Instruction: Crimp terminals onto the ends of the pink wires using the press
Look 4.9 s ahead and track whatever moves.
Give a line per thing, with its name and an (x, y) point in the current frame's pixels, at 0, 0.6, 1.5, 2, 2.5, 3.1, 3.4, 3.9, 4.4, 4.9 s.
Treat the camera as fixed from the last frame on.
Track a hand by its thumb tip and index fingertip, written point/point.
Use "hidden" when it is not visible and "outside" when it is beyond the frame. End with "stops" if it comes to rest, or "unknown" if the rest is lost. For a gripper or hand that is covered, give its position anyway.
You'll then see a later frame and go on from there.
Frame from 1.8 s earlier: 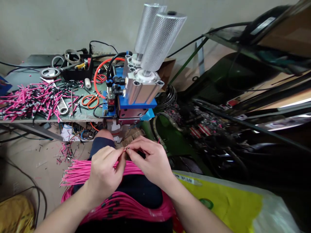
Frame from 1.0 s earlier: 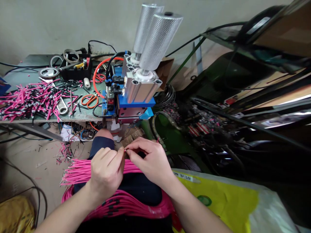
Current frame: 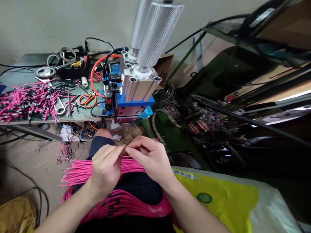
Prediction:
pink wire: (125, 148) (126, 150) (125, 135) (132, 128) (132, 126) (133, 127) (133, 127) (131, 130) (131, 136) (131, 128)
left hand: (122, 151)/(127, 148) (123, 150)/(127, 149) (128, 141)/(127, 142) (137, 130)/(134, 130) (136, 130)/(134, 127) (137, 129)/(135, 126) (136, 129)/(135, 126) (135, 137)/(134, 137) (133, 142)/(133, 141) (133, 131)/(133, 127)
right hand: (126, 149)/(128, 151) (129, 150)/(130, 153) (130, 133)/(129, 132) (129, 121)/(128, 124) (129, 117)/(127, 122) (130, 116)/(128, 122) (130, 116)/(128, 122) (127, 129)/(124, 129) (127, 134)/(123, 134) (128, 118)/(126, 122)

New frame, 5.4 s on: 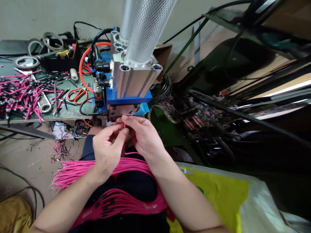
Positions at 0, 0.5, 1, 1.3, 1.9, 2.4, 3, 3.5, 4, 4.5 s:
pink wire: (125, 126) (124, 132) (127, 161) (175, 127) hidden hidden hidden hidden hidden hidden
pink wire: hidden hidden hidden hidden (89, 158) (93, 151) (116, 154) (122, 155) stops
left hand: (127, 128)/(126, 124) (127, 140)/(126, 138) (110, 164)/(109, 158) (81, 165)/(86, 162) (77, 154)/(81, 155) (79, 145)/(86, 140) (117, 153)/(116, 153) (124, 154)/(121, 157) (123, 155)/(120, 157) (120, 159)/(128, 157)
right hand: (122, 115)/(120, 120) (119, 130)/(116, 131) (146, 157)/(138, 153) (164, 137)/(167, 132) (96, 159)/(92, 155) (99, 159)/(95, 161) (122, 152)/(118, 153) (122, 155)/(125, 153) (123, 154)/(126, 157) (121, 156)/(126, 156)

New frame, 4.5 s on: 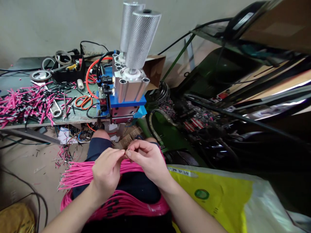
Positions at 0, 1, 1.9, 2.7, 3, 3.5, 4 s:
pink wire: (125, 153) (120, 147) (97, 153) (102, 153) stops
metal hex key: (66, 106) (66, 106) hidden outside outside (137, 2) hidden
left hand: (123, 156)/(130, 153) (121, 149)/(120, 153) (96, 155)/(100, 156) (101, 157)/(104, 157) stops
right hand: (124, 152)/(128, 153) (121, 141)/(122, 144) (60, 97)/(60, 90) outside/(132, 3) outside/(133, 8) outside/(141, 28) unknown

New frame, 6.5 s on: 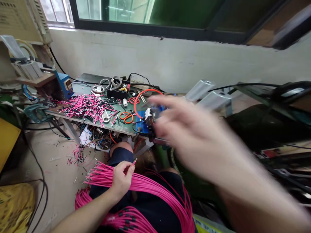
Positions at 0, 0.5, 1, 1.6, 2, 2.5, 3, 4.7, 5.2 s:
pink wire: (134, 163) (130, 162) (148, 159) (160, 153) (163, 152) (163, 152) (163, 152) (174, 184) hidden
metal hex key: (152, 107) (117, 108) stops
left hand: (132, 166)/(135, 169) (129, 162)/(131, 166) (159, 161)/(154, 165) (175, 156)/(173, 154) (177, 154)/(175, 152) (176, 154)/(175, 151) (176, 155)/(176, 153) (118, 170)/(121, 174) (138, 168)/(144, 169)
right hand: (160, 120)/(148, 104) (112, 115)/(108, 113) (155, 156)/(151, 156) (174, 143)/(171, 145) (174, 142)/(170, 143) (174, 141)/(171, 143) (175, 142)/(171, 144) (186, 172)/(189, 179) (145, 166)/(140, 169)

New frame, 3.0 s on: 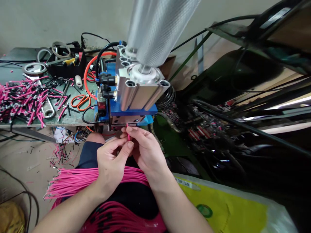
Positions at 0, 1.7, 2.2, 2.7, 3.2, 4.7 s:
pink wire: (129, 137) (150, 160) hidden hidden hidden hidden
pink wire: hidden hidden (100, 159) (112, 165) (126, 161) (124, 165)
left hand: (132, 143)/(133, 139) (83, 172)/(86, 177) (86, 176)/(89, 180) (108, 152)/(109, 152) (125, 163)/(128, 168) (123, 167)/(128, 169)
right hand: (126, 128)/(125, 130) (159, 145)/(162, 150) (103, 164)/(100, 168) (113, 172)/(108, 181) (127, 161)/(126, 161) (124, 169)/(129, 166)

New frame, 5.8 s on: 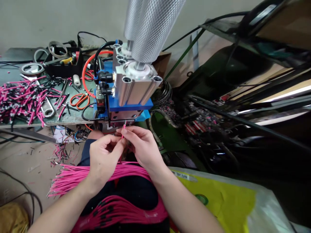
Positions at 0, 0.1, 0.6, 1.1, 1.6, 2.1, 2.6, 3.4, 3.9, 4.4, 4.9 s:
pink wire: (123, 135) (124, 132) (127, 128) (127, 129) (126, 130) (121, 145) (114, 160) (101, 171) (125, 156) (134, 150) hidden
left hand: (126, 139)/(126, 145) (128, 137)/(128, 142) (130, 134)/(130, 139) (130, 134)/(131, 135) (129, 133)/(131, 135) (125, 151)/(126, 155) (122, 160)/(125, 166) (114, 155)/(120, 152) (87, 172)/(91, 171) (85, 168)/(90, 172) (84, 171)/(92, 172)
right hand: (121, 130)/(120, 132) (122, 127)/(120, 130) (125, 124)/(125, 125) (124, 123)/(123, 126) (124, 123)/(124, 126) (119, 145)/(115, 144) (114, 155)/(114, 155) (117, 170)/(116, 156) unknown

